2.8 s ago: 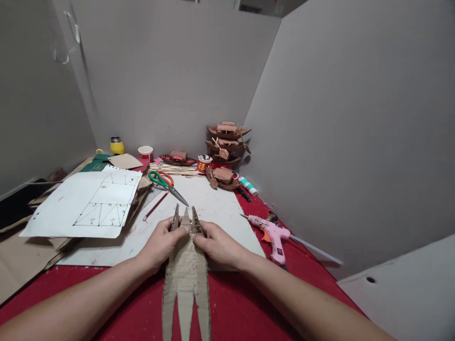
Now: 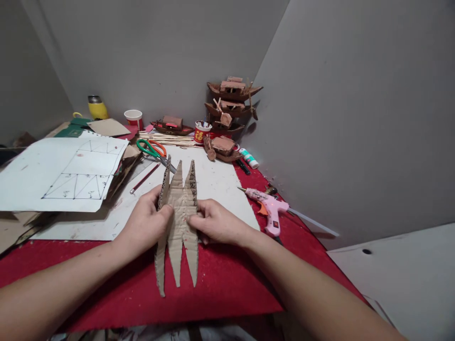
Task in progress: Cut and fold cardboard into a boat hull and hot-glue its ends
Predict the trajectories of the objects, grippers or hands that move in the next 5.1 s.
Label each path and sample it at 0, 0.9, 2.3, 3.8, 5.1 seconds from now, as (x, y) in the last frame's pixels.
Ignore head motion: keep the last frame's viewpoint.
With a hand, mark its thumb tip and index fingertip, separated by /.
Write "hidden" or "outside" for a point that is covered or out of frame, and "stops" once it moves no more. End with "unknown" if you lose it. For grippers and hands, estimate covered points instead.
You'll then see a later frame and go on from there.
pronged cardboard hull cutout: (179, 215) (181, 206) (189, 220) (190, 221) (185, 215)
left hand: (178, 206)/(185, 191) (175, 214)/(184, 199) (184, 224)/(195, 200) (185, 225)/(197, 197) (187, 213)/(194, 197)
right hand: (192, 222)/(192, 225) (192, 218)/(192, 220) (204, 209)/(194, 209) (204, 197)/(203, 201) (194, 207)/(194, 209)

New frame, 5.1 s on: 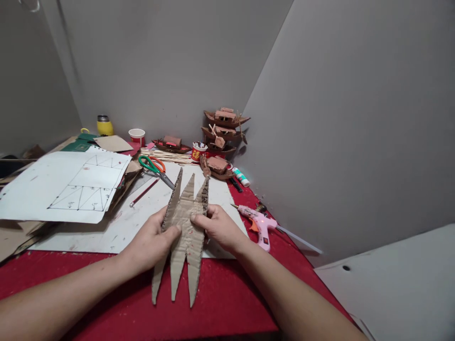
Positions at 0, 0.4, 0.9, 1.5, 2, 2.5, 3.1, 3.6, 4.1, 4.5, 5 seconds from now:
pronged cardboard hull cutout: (183, 228) (184, 230) (182, 251) (181, 255) (182, 251) (182, 260) (182, 258) (181, 262) (181, 260) (178, 266) (180, 264)
left hand: (185, 226)/(192, 211) (185, 222)/(192, 217) (185, 221)/(189, 223) (186, 226)/(191, 229) (186, 223)/(190, 225) (186, 228)/(189, 236) (184, 226)/(187, 236) (183, 228)/(176, 241) (185, 223)/(183, 238) (182, 226)/(180, 240) (185, 224)/(178, 237)
right hand: (192, 221)/(191, 223) (191, 219)/(184, 219) (185, 230)/(181, 236) (184, 232)/(186, 238) (185, 228)/(182, 232) (185, 231)/(184, 236) (186, 228)/(186, 230) (185, 231)/(189, 233) (186, 225)/(192, 233) (185, 230)/(190, 238) (187, 224)/(194, 232)

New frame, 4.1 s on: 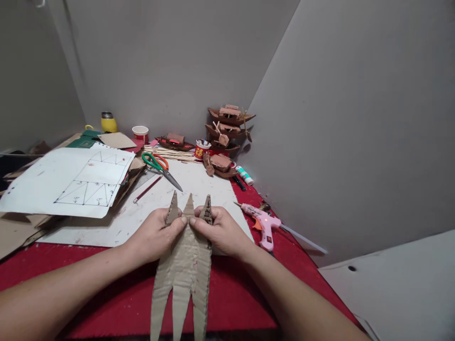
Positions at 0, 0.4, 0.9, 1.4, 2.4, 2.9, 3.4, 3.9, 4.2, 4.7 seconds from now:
pronged cardboard hull cutout: (185, 256) (182, 261) (184, 259) (183, 271) (187, 252) (182, 272) (181, 280) (181, 272) (183, 272) (183, 246)
left hand: (189, 219)/(187, 234) (186, 222)/(184, 236) (189, 220)/(182, 233) (186, 224)/(180, 237) (192, 216)/(196, 221) (200, 230)/(203, 243) (196, 230)/(193, 246) (194, 229)/(187, 244) (194, 229)/(191, 240) (182, 211)/(176, 225)
right hand: (190, 222)/(196, 229) (189, 226)/(193, 234) (191, 220)/(197, 228) (188, 229)/(198, 237) (215, 191)/(204, 204) (200, 228)/(192, 221) (193, 229)/(191, 223) (193, 230)/(192, 225) (194, 224)/(192, 221) (194, 213)/(187, 205)

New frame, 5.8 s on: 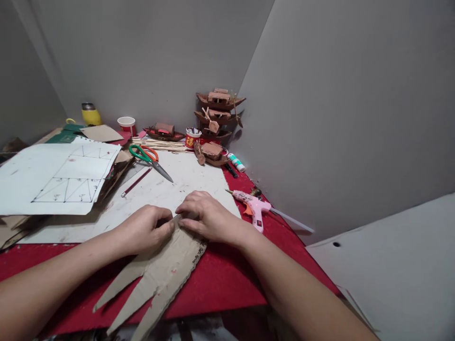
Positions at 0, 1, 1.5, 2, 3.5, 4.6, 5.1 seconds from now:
pronged cardboard hull cutout: (173, 261) (181, 222) (182, 232) (183, 229) (186, 224) (181, 220) (184, 217)
left hand: (172, 225)/(164, 235) (168, 201)/(162, 209) (162, 212)/(159, 222) (165, 209)/(165, 220) (170, 217)/(168, 229) (163, 210)/(153, 225) (166, 216)/(161, 228)
right hand: (181, 223)/(175, 216) (183, 199)/(180, 185) (185, 219)/(176, 213) (189, 215)/(182, 210) (190, 207)/(187, 206) (191, 207)/(186, 205) (194, 202)/(188, 199)

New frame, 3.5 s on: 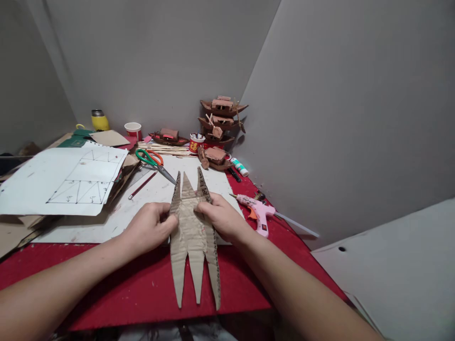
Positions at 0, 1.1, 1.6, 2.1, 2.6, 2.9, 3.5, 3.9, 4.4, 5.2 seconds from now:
pronged cardboard hull cutout: (193, 226) (188, 222) (192, 219) (190, 218) (191, 215) (194, 207) (190, 207) (194, 204) (193, 201) (196, 200)
left hand: (178, 219)/(175, 231) (170, 212)/(162, 226) (174, 218)/(169, 230) (173, 218)/(170, 230) (172, 218)/(164, 229) (177, 216)/(176, 229) (172, 211)/(170, 221) (176, 219)/(179, 227) (178, 213)/(178, 225) (175, 214)/(171, 226)
right hand: (197, 210)/(194, 209) (198, 209)/(193, 207) (201, 205)/(195, 202) (201, 205)/(194, 200) (200, 203)/(195, 200) (198, 204)/(191, 197) (191, 207)/(185, 206) (195, 205)/(188, 204) (194, 204)/(190, 206) (196, 202)/(191, 199)

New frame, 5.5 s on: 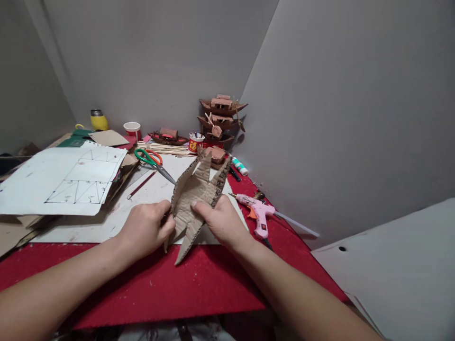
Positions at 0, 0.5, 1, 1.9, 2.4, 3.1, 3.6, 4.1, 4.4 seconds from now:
pronged cardboard hull cutout: (193, 202) (183, 215) (182, 219) (179, 219) (178, 227) (177, 230) (172, 208) (171, 205) (172, 204)
left hand: (170, 218)/(166, 226) (181, 217)/(181, 225) (173, 220)/(171, 230) (176, 214)/(170, 228) (178, 214)/(172, 231) (176, 216)/(172, 230) (168, 198)/(166, 211) (174, 200)/(176, 205) (172, 205)/(174, 211)
right hand: (192, 203)/(187, 199) (184, 219)/(176, 215) (182, 220)/(178, 219) (179, 214)/(179, 220) (179, 211)/(181, 218) (180, 208)/(183, 216) (179, 217)/(178, 220) (182, 218)/(181, 224) (185, 216)/(179, 222)

